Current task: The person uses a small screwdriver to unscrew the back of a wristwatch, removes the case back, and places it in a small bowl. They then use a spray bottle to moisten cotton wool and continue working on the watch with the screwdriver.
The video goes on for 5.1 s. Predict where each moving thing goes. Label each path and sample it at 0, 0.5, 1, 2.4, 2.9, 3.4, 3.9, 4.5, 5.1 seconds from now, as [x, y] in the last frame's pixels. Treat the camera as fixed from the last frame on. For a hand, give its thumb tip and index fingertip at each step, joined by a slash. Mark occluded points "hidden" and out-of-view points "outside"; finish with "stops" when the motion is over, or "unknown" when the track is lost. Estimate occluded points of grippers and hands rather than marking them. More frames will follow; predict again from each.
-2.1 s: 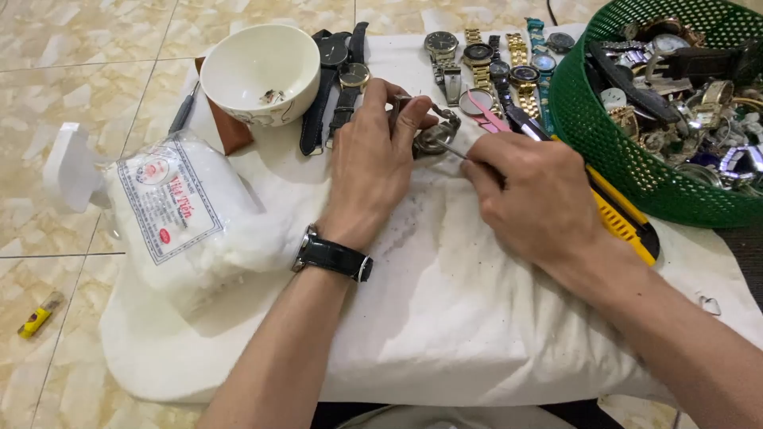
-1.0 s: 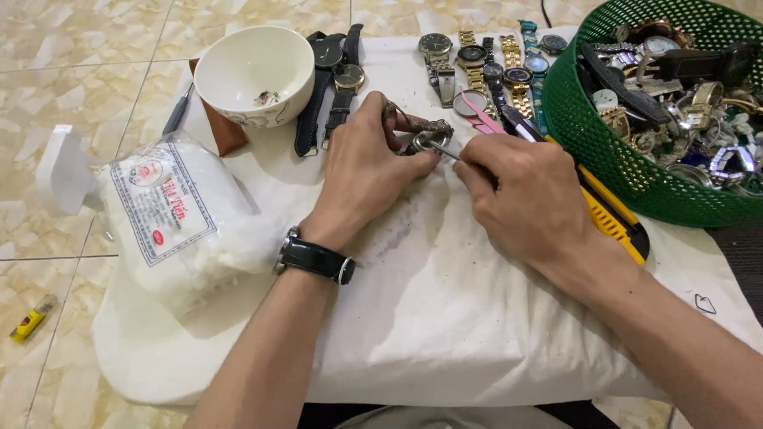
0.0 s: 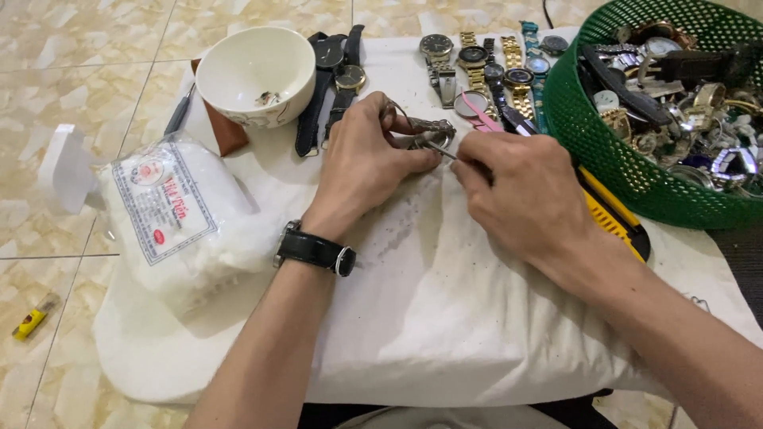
metal tweezers: [455, 157] [466, 150] [472, 150] [471, 137] [462, 151] [462, 142] [455, 151] [464, 150] [457, 146]
left hand: [434, 158]/[395, 138] [433, 158]/[401, 134] [433, 158]/[400, 128] [441, 154]/[404, 126] [438, 154]/[404, 130] [439, 156]/[403, 132] [439, 154]/[402, 132] [441, 153]/[407, 126] [447, 149]/[404, 124]
right hand: [458, 163]/[463, 161] [464, 151]/[469, 153] [472, 155]/[481, 154] [480, 141]/[480, 141] [472, 160]/[473, 167] [468, 145]/[467, 152] [465, 155]/[470, 155] [476, 154]/[480, 157] [468, 152]/[477, 153]

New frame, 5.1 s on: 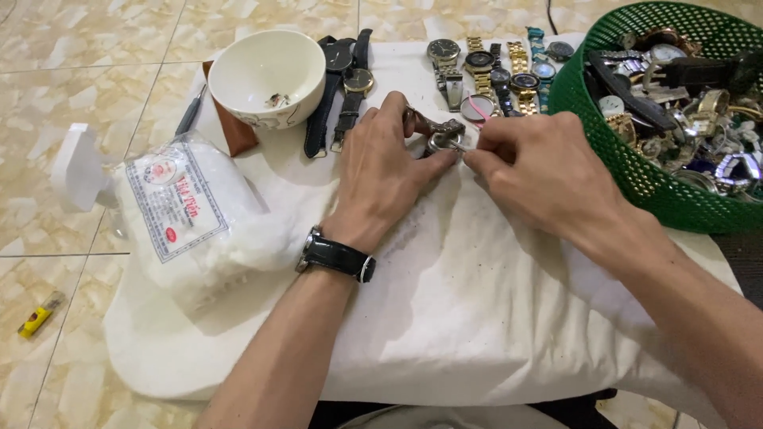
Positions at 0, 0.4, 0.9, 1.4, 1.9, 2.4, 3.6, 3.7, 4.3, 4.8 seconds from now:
metal tweezers: [464, 150] [476, 148] [467, 139] [473, 151] [465, 152] [468, 159] [487, 155] [483, 162] stops
left hand: [453, 154]/[412, 128] [452, 155]/[411, 130] [454, 154]/[415, 131] [450, 153]/[412, 136] [452, 152]/[414, 130] [442, 122]/[404, 132] [457, 160]/[416, 129] stops
right hand: [474, 156]/[483, 158] [486, 154]/[489, 156] [472, 141]/[479, 144] [483, 155]/[487, 162] [475, 157]/[481, 159] [476, 166]/[480, 168] [496, 165]/[509, 169] [490, 174]/[504, 176] [484, 166]/[498, 172] [488, 171]/[497, 173]

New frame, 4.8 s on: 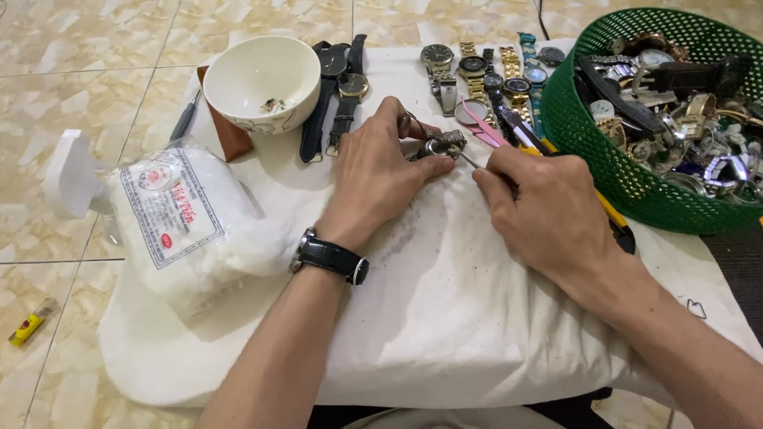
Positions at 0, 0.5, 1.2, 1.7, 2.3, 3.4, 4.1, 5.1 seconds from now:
silver metal-band wristwatch: [440, 144] [447, 145] [454, 133] [449, 136] [452, 132] [448, 138] stops
metal tweezers: [475, 166] [479, 154] [477, 156] [474, 161] [474, 160] stops
left hand: [450, 165]/[410, 135] [446, 127]/[411, 116] [453, 146]/[479, 100] [442, 157]/[474, 106] [447, 138]/[471, 107] [437, 133]/[472, 116] [441, 159]/[469, 117] [444, 160]/[455, 110]
right hand: [482, 174]/[490, 176] [483, 161]/[493, 169] [485, 163]/[493, 169] [478, 169]/[483, 166] [483, 171]/[484, 168] [477, 165]/[497, 167] [481, 158]/[489, 159] [477, 166]/[478, 159]

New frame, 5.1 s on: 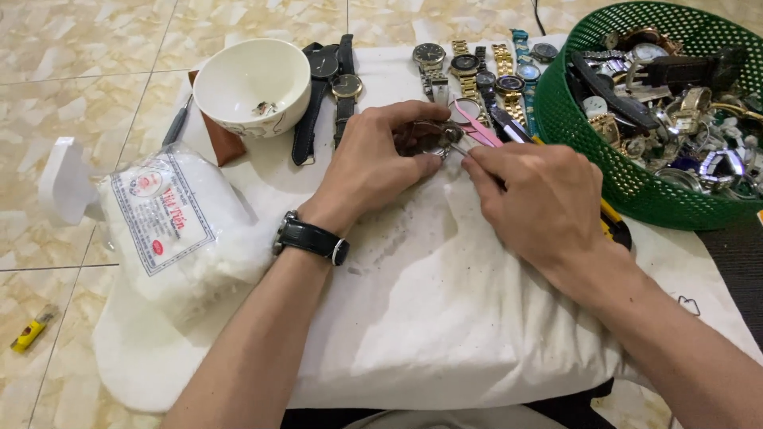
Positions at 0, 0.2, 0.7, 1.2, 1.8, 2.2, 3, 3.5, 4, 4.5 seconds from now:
left hand: [435, 160]/[445, 110] [436, 161]/[445, 115] [438, 161]/[443, 117] [437, 164]/[444, 116] [438, 157]/[441, 111] [440, 160]/[444, 116] [439, 160]/[445, 115] [440, 159]/[444, 115] [444, 162]/[446, 138] [439, 156]/[433, 143]

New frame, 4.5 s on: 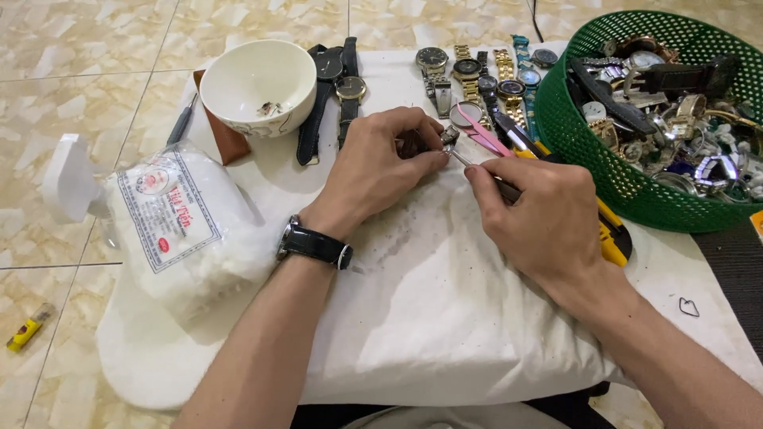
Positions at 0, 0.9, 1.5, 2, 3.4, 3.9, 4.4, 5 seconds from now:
left hand: [442, 158]/[436, 145] [443, 155]/[436, 142] [433, 151]/[424, 147] [434, 150]/[425, 144] [433, 152]/[426, 146] [433, 149]/[426, 143] [433, 136]/[425, 128] [438, 121]/[416, 119]

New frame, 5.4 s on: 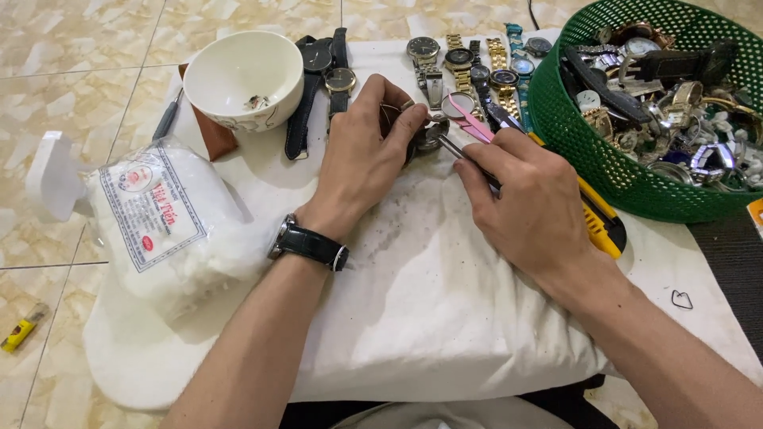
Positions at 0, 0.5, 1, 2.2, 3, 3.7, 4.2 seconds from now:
metal tweezers: [464, 157] [464, 155] [464, 157] [460, 145] [467, 138] [475, 149] [464, 156]
left hand: [423, 105]/[401, 108] [421, 104]/[402, 108] [427, 110]/[408, 111] [428, 112]/[405, 111] [430, 113]/[409, 113] [431, 112]/[410, 107] [444, 127]/[412, 110]
right hand: [461, 166]/[465, 151] [462, 168]/[472, 151] [462, 168]/[469, 153] [463, 156]/[468, 155] [467, 151]/[475, 149] [475, 157]/[481, 149] [465, 163]/[469, 154]

